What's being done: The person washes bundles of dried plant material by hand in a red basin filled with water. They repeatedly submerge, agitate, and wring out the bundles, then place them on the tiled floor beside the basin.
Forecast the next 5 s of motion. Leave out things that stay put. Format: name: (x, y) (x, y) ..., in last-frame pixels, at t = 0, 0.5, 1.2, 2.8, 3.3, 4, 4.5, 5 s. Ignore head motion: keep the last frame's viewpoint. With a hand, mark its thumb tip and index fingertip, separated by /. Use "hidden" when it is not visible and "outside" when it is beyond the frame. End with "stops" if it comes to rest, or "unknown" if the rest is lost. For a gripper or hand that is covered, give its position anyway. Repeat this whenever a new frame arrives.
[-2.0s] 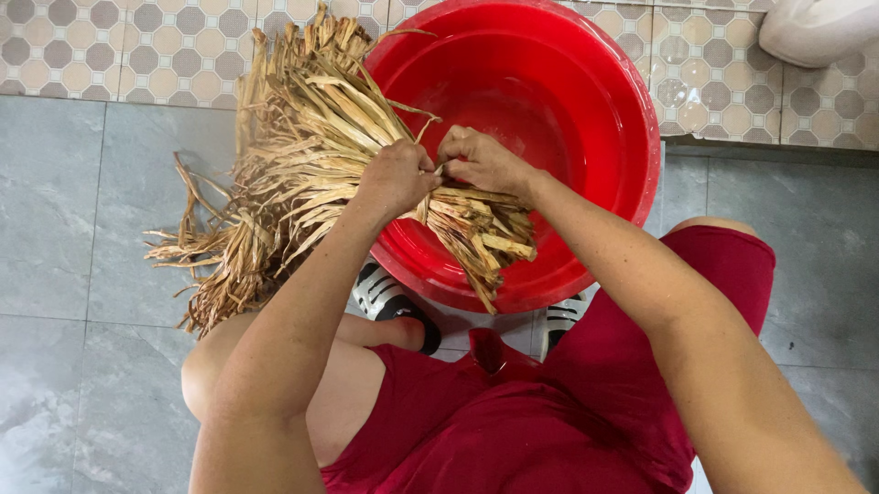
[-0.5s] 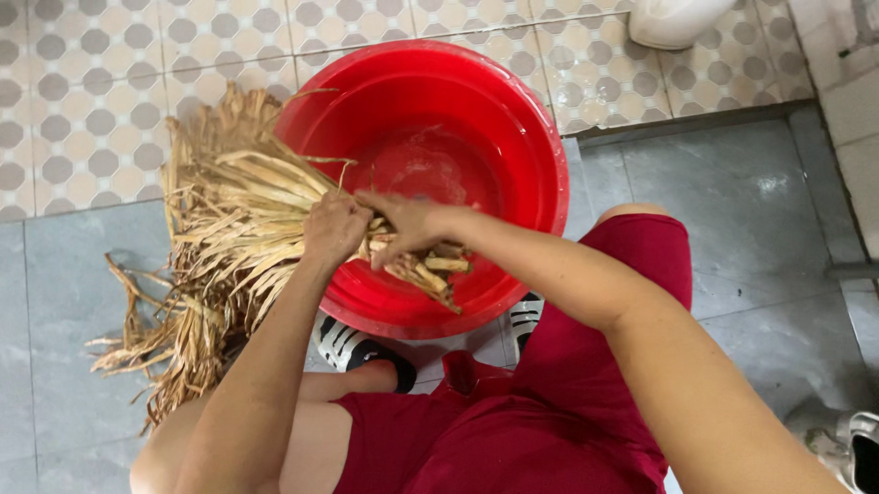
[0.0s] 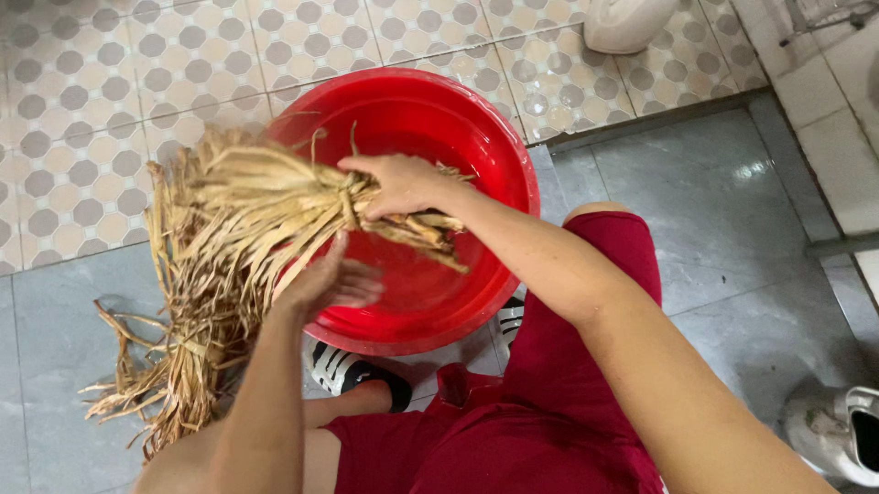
tied bundle of dried stalks: (288, 206) (353, 192) (480, 75) (646, 107) (666, 93) (692, 74) (696, 116) (699, 116)
left hand: (339, 230)/(378, 273) (245, 221)/(273, 173) (470, 162)/(437, 119) (566, 151)/(573, 68) unknown
right hand: (366, 221)/(337, 163) (414, 295)/(405, 220) (571, 58)/(522, 40) outside (756, 38)/(800, 20) (836, 13)/outside (859, 32)/(846, 43) (838, 60)/(862, 53)

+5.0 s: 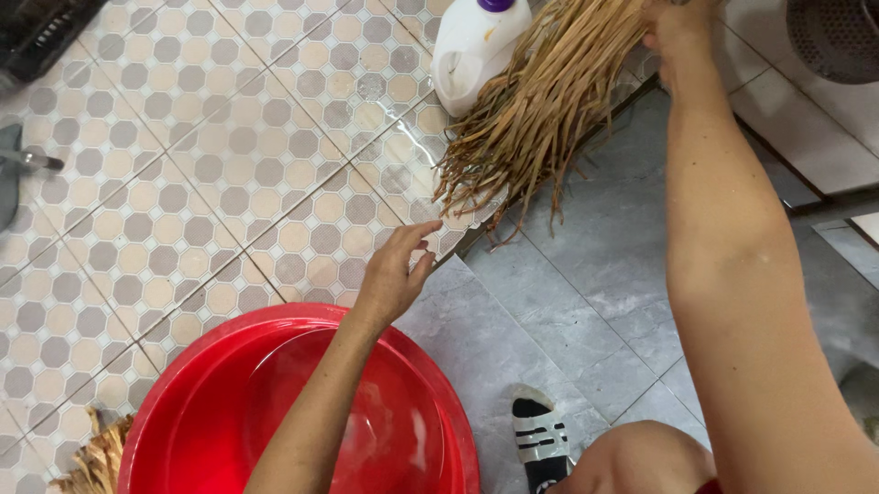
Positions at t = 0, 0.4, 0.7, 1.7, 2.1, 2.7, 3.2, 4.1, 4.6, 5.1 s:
tied bundle of dried stalks: (577, 62) (535, 55) stops
large bundle of dried stalks: (93, 467) (93, 467) (93, 467) (93, 467) (93, 467) outside (125, 440) (210, 399) (223, 421) (244, 416)
left hand: (430, 257)/(436, 223) (334, 376)/(344, 340) outside outside outside outside outside outside/(240, 454) outside/(236, 455) outside/(248, 467)
right hand: (647, 5)/outside (576, 72)/(578, 56) (377, 206)/(369, 193) (364, 443)/(361, 432) (359, 442)/(356, 434) (273, 483)/(265, 475) outside (306, 441)/(261, 414) outside outside/(225, 452)

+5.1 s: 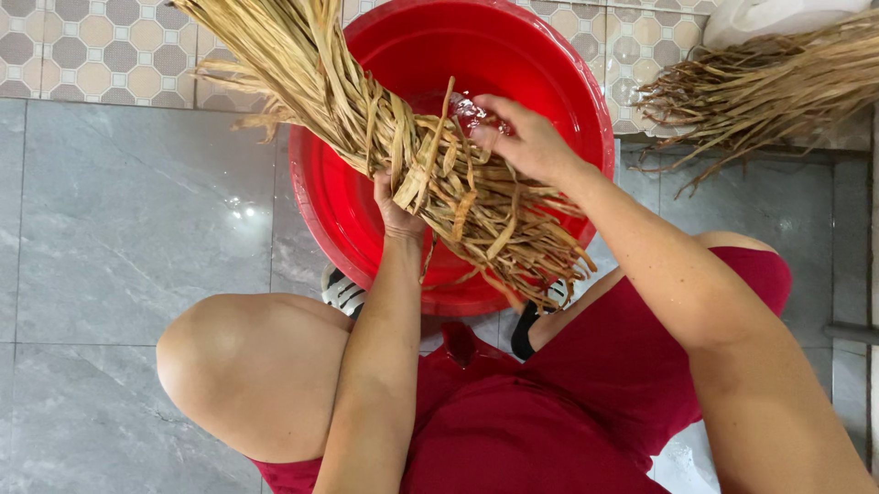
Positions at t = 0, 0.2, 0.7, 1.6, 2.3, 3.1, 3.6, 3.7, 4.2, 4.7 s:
large bundle of dried stalks: (378, 130) (380, 128) (378, 110) (397, 106) stops
left hand: (389, 169)/(410, 148) (400, 164)/(417, 148) (360, 132)/(393, 114) (435, 147)/(408, 141) (439, 147)/(405, 143) (438, 150)/(422, 146) (428, 143)/(386, 150) (414, 141)/(352, 147) (480, 148)/(486, 124) (473, 148)/(462, 143)
right hand: (474, 140)/(476, 101) (461, 196)/(453, 128) (457, 149)/(439, 111) (497, 155)/(496, 136) (501, 107)/(496, 103) (521, 142)/(520, 145) (531, 96)/(533, 81) (540, 90)/(546, 74) (518, 125)/(525, 117) (517, 118)/(511, 90)

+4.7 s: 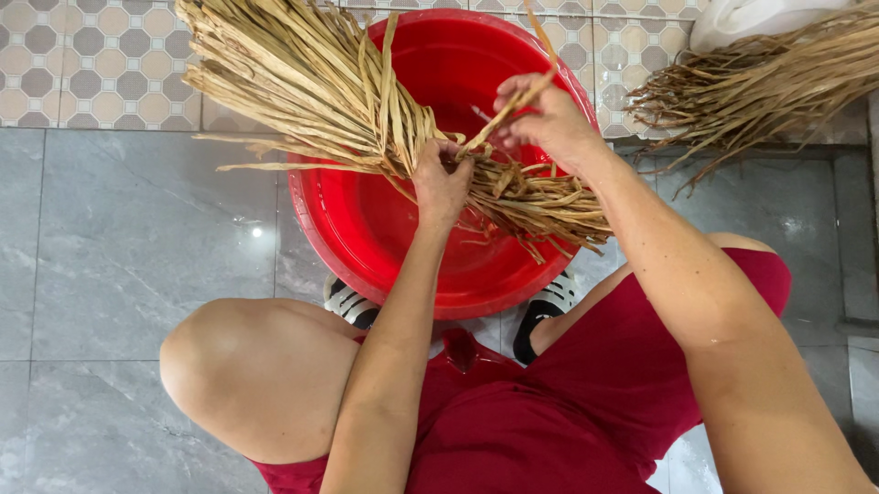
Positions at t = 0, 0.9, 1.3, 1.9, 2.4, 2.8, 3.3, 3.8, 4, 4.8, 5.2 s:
large bundle of dried stalks: (391, 123) (388, 123) (383, 121) (382, 117) (387, 124) (387, 124) (388, 126) (390, 128) (389, 131) (386, 120) (263, 96)
left hand: (469, 157)/(459, 153) (474, 159)/(465, 161) (461, 142)/(451, 138) (436, 134)/(413, 129) (432, 127)/(442, 144) (465, 156)/(462, 137) (464, 150)/(452, 142) (342, 171)/(348, 171) (420, 182)/(408, 193) (429, 123)/(431, 122) (237, 56)/(222, 68)
right hand: (511, 126)/(504, 100) (478, 161)/(474, 147) (469, 166)/(469, 148) (462, 163)/(467, 156) (466, 164)/(463, 156) (476, 161)/(476, 150) (486, 151)/(486, 146) (509, 125)/(505, 123) (490, 143)/(488, 141) (483, 123)/(481, 109) (512, 98)/(493, 79)

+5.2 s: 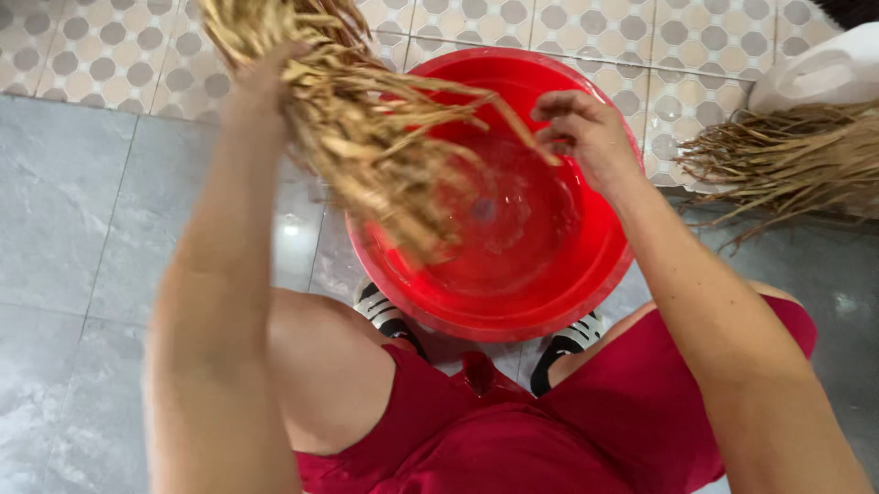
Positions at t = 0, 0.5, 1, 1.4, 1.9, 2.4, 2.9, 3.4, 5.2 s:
large bundle of dried stalks: (323, 96) (243, 192) (299, 191) (273, 189) (260, 201) (283, 202) (267, 192) (297, 207) (297, 207)
small handful of dried stalks: hidden hidden hidden hidden hidden hidden hidden (282, 175) (659, 59)
left hand: (308, 57)/(290, 66) (261, 218)/(216, 189) (261, 197)/(252, 195) (255, 244)/(262, 192) (245, 224)/(234, 206) (309, 256)/(297, 233) (235, 208)/(219, 209) (282, 207)/(264, 211) (291, 189)/(291, 168)
right hand: (558, 123)/(542, 102) (530, 193)/(522, 191) (491, 208)/(483, 205) (483, 222)/(476, 220) (482, 227)/(475, 225) (482, 228)/(475, 225) (481, 227)/(473, 224) (360, 209)/(348, 216) (563, 58)/(570, 60)

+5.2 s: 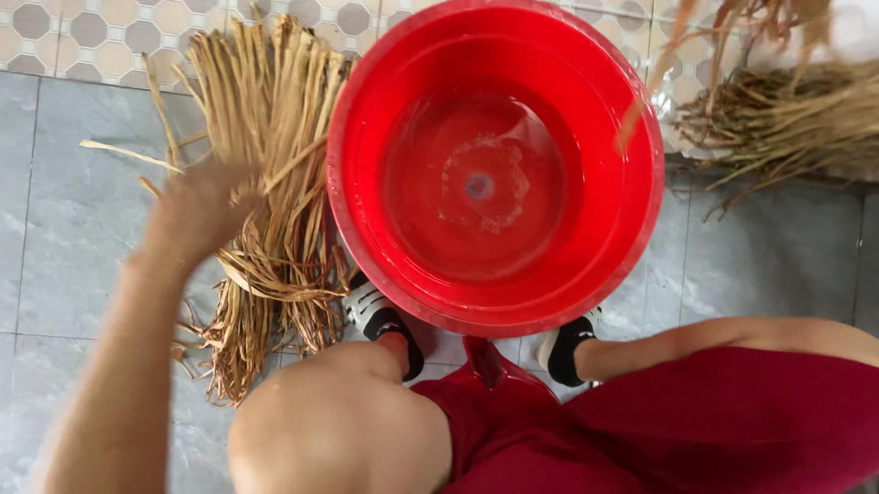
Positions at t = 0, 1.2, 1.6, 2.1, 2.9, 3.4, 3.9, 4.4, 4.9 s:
small handful of dried stalks: (742, 27) (521, 252) (502, 227) (505, 232) (507, 213) (503, 241) (495, 260) (492, 238) (492, 244)
left hand: (260, 197)/(255, 168) (458, 181)/(442, 195) (436, 159)/(440, 164) (450, 165)/(456, 166) (422, 135)/(440, 138) (436, 140)/(457, 143) (443, 185)/(466, 203) (444, 142)/(458, 135) (403, 185)/(406, 204)
right hand: (611, 21)/(616, 22) (544, 138)/(557, 164) (422, 171)/(442, 129) (438, 187)/(438, 176) (421, 166)/(432, 137) (445, 144)/(438, 162) (480, 183)/(473, 177) (465, 160)/(475, 155) (561, 155)/(545, 176)

